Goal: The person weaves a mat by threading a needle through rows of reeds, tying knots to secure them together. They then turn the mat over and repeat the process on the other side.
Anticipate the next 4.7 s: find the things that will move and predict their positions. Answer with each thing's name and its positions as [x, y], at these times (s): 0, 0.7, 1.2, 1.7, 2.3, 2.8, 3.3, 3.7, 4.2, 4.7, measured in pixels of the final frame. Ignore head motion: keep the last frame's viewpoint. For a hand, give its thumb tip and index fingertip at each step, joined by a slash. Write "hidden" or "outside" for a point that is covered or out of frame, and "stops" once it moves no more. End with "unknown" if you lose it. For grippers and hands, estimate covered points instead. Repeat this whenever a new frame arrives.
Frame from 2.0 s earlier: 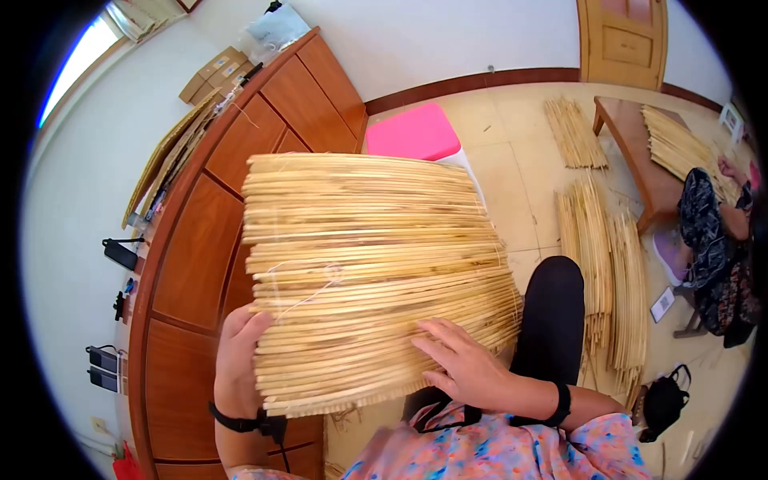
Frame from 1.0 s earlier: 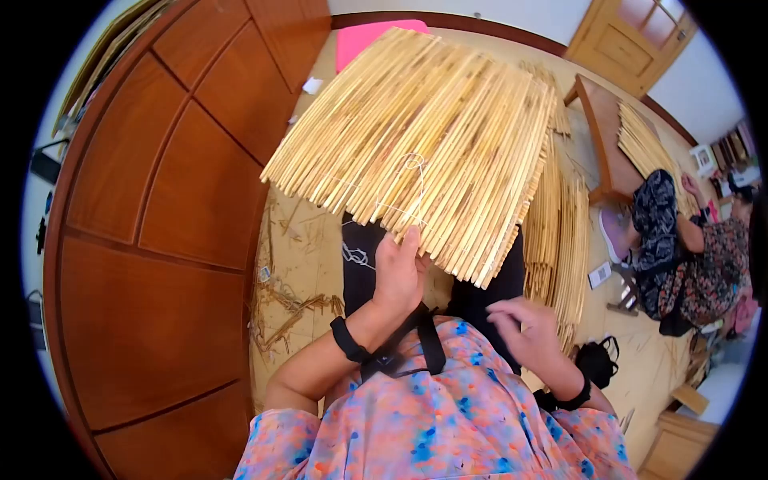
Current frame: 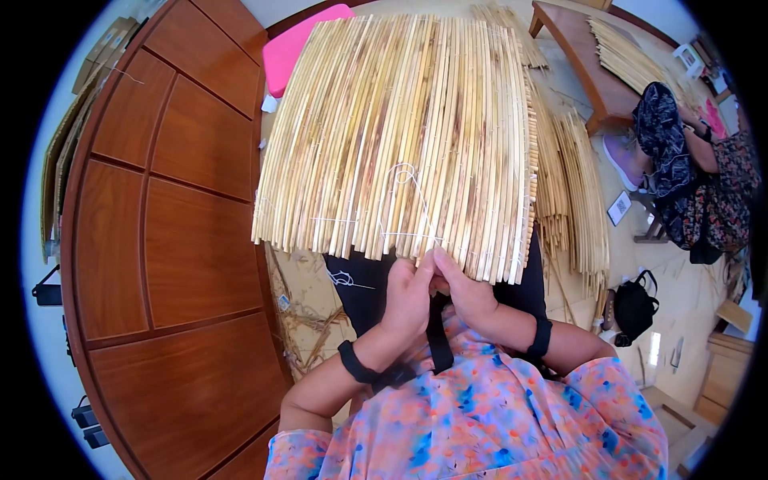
reed mat: [406, 134] [405, 126] [397, 127] [393, 137] [388, 140] [386, 138] [387, 141] [390, 141] [395, 134] [396, 161]
white thread with needle: [406, 186] [416, 186] [413, 186] [413, 187] [412, 187] [269, 426] [393, 324] [393, 325] [285, 326] [194, 114]
left hand: [427, 254]/[441, 260] [385, 225]/[381, 214] [358, 210]/[353, 194] [360, 235]/[349, 227] [318, 314]/[317, 310] outside [218, 430]/[211, 418] [412, 295]/[409, 296] [217, 349]/[215, 359] unknown
right hand: [438, 255]/[430, 253] [444, 248]/[447, 236] [451, 246]/[460, 228] [451, 244]/[459, 226] [449, 246]/[461, 224] [448, 248]/[459, 224] [448, 249]/[459, 226] [446, 250]/[456, 229] [446, 251]/[457, 228] [459, 269]/[465, 246]

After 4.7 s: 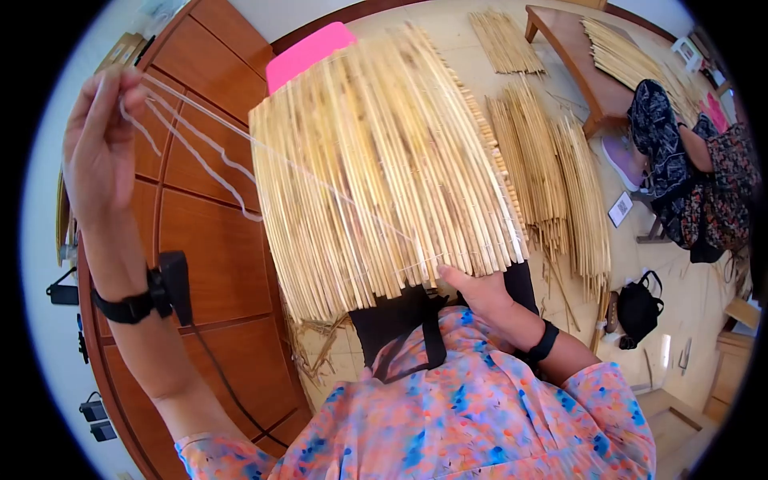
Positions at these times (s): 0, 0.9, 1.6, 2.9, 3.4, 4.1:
reed mat: [382, 170] [376, 165] [350, 186] [386, 165] [393, 164] [400, 164]
white thread with needle: [204, 138] [331, 185] [173, 272] [367, 212] [371, 212] [432, 232]
left hand: [104, 90]/[123, 72] [230, 127]/[230, 137] [78, 256]/[83, 266] [442, 244]/[442, 235] [440, 248]/[436, 247] [430, 222]/[437, 215]
right hand: [442, 268]/[449, 247] [476, 249]/[475, 235] [486, 241]/[486, 231] [475, 232]/[477, 213] stops

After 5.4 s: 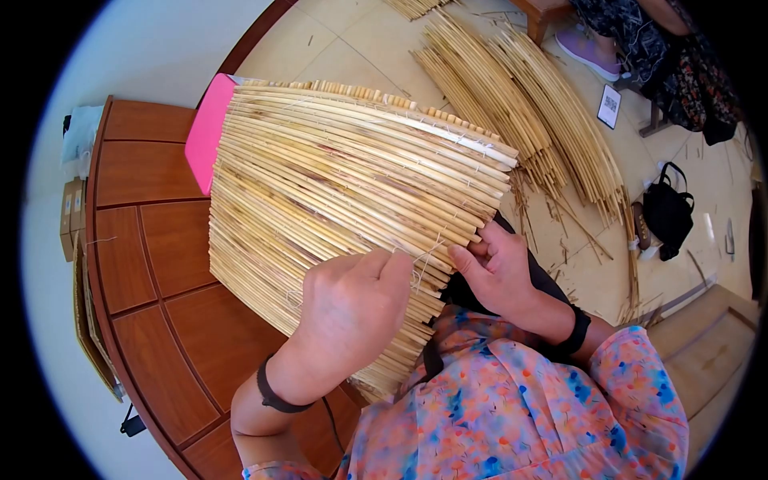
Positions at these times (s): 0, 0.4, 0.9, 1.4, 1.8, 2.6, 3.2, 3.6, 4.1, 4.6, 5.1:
reed mat: [350, 204] [352, 204] [352, 206] [354, 205] [346, 208] [322, 239] [180, 153] [212, 209] [206, 333] [284, 327] [309, 323]
white thread with needle: [420, 259] [422, 259] [430, 250] [436, 243] [433, 244] [350, 295] [350, 295] [350, 295] [350, 295] [350, 295] [311, 299]
left hand: [394, 272]/[394, 273] [396, 275]/[391, 280] [401, 275]/[399, 286] [407, 277]/[410, 280] [399, 280]/[404, 263] [274, 331]/[285, 314] [315, 274]/[340, 254] [376, 263]/[414, 243] [350, 317]/[356, 297] [275, 324]/[257, 308] [254, 323]/[251, 317]

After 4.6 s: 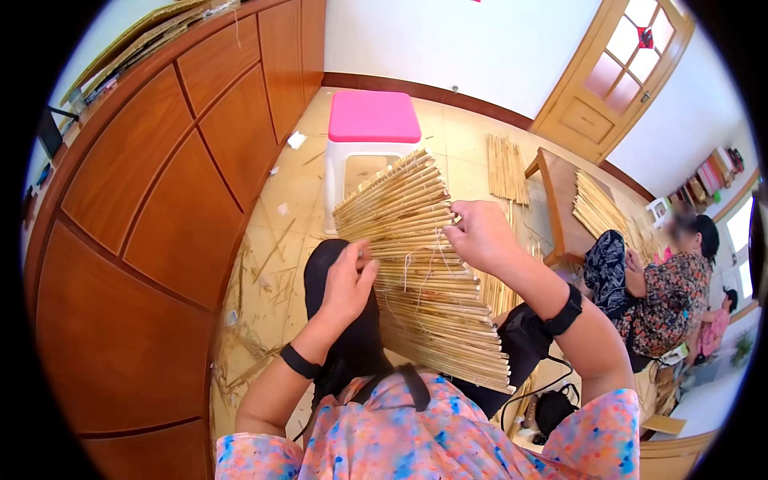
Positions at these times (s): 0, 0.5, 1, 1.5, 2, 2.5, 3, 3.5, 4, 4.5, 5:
reed mat: [420, 270] [413, 282] [438, 272] [449, 266] [450, 244] [445, 237] [444, 239] [442, 239] [440, 238] [436, 246] [416, 269]
white thread with needle: [414, 266] [395, 274] [408, 263] [413, 249] [413, 241] [408, 234] [405, 230] [402, 230] [403, 228] [380, 229] hidden
left hand: [374, 263]/[366, 243] [380, 249]/[378, 244] [399, 238]/[397, 237] [406, 227]/[407, 226] [402, 222]/[405, 221] [398, 220]/[401, 218] [395, 219]/[399, 219] [394, 221]/[395, 223] [395, 219]/[396, 221] [376, 225]/[378, 228] [328, 277]/[332, 266]
right hand: [447, 229]/[455, 223] [419, 225]/[422, 222] [429, 220]/[433, 220] [440, 221]/[443, 219] [451, 237]/[449, 223] [443, 236]/[442, 220] [442, 236]/[441, 220] [440, 236]/[437, 221] [439, 236]/[436, 220] [428, 239]/[426, 223] [394, 296]/[390, 265]

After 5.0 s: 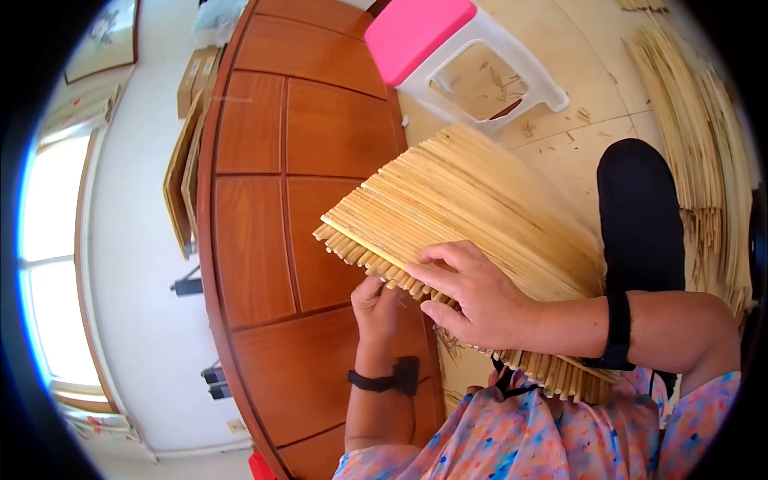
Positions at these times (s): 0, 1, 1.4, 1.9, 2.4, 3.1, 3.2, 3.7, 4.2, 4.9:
reed mat: [474, 246] [467, 264] [459, 268] [445, 250] [492, 215] [486, 240] [486, 239] [467, 222] [474, 218] [496, 226]
white thread with needle: hidden hidden hidden [414, 284] [441, 249] [457, 238] [452, 239] [429, 241] [360, 290] [500, 258]
left hand: [396, 278]/[397, 264] [400, 308]/[400, 295] [393, 305]/[391, 294] [397, 265]/[390, 266] [423, 208]/[421, 203] [431, 193]/[422, 194] [427, 201]/[417, 204] [398, 209]/[403, 211] [308, 218]/[317, 219] [484, 287]/[482, 287]
right hand: [431, 307]/[417, 269] [418, 357]/[399, 327] [415, 362]/[397, 324] [419, 331]/[416, 279] [432, 213]/[465, 205] [421, 184]/[465, 187] [425, 185]/[467, 187] [438, 168]/[477, 178] [461, 169]/[488, 170] [463, 165]/[500, 167]

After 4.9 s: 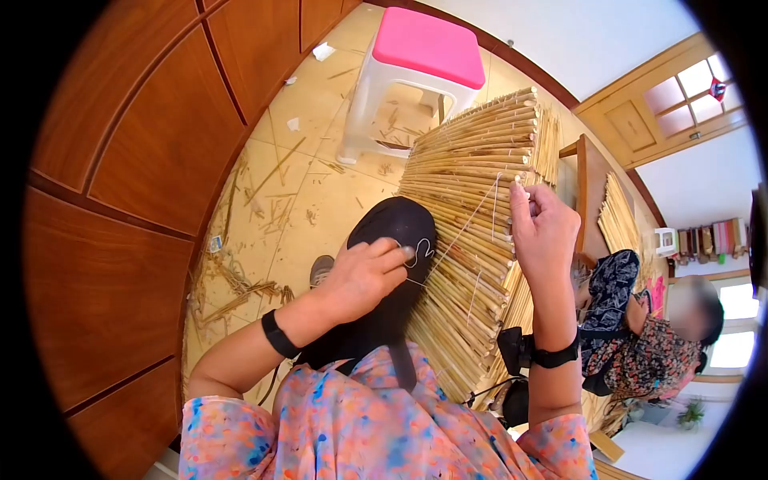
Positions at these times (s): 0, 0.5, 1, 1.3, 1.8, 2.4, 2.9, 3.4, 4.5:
reed mat: [470, 234] [489, 249] [540, 281] [532, 261] [480, 132] [440, 85] [456, 77] stops
white thread with needle: [432, 258] [468, 265] [513, 321] [515, 336] [513, 225] [517, 95] [493, 93] [464, 97] [501, 141]
left hand: [394, 278]/[397, 277] [405, 272]/[402, 269] [388, 288]/[384, 285] [403, 312]/[401, 306] [411, 230]/[414, 223] [495, 101]/[497, 102] [502, 141]/[499, 143] [500, 161]/[497, 174] [496, 94]/[507, 115]
right hand: [513, 190]/[521, 206] [563, 230]/[562, 246] [630, 324]/[615, 322] [633, 305]/[621, 302] [583, 204]/[572, 202] [504, 156]/[493, 153] [530, 164]/[521, 162] [511, 177]/[513, 168] [504, 174]/[500, 173]

